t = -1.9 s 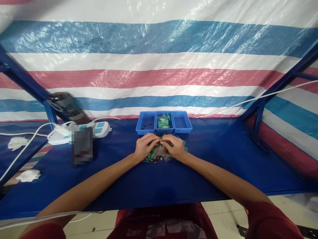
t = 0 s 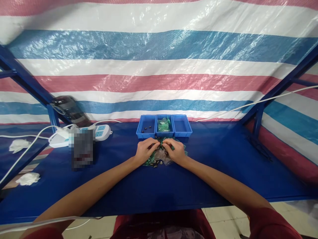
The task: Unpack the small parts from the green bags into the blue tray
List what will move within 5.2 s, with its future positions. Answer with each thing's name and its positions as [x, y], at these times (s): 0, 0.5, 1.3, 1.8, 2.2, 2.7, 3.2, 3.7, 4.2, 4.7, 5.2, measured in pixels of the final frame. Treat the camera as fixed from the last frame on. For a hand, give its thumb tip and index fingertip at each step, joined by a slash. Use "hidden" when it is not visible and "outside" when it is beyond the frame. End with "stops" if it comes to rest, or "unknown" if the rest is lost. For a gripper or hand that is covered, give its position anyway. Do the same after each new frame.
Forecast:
right hand: [165, 144]/[162, 144] [167, 143]/[162, 142] [167, 143]/[161, 139] [168, 142]/[162, 141] [165, 144]/[163, 146] [167, 144]/[165, 149] [166, 144]/[165, 150] [165, 144]/[162, 142] [165, 144]/[162, 143] [167, 143]/[165, 148] [166, 145]/[162, 141]

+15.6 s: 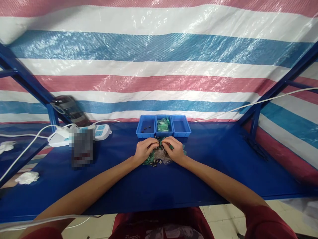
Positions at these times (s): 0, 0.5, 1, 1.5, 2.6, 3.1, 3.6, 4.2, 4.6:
left hand: [158, 144]/[158, 144] [156, 143]/[158, 139] [147, 124]/[146, 112] [148, 131]/[157, 130] [159, 142]/[160, 142] [159, 142]/[159, 142] [160, 143]/[161, 141] [157, 142]/[158, 140] [157, 141]/[159, 139]

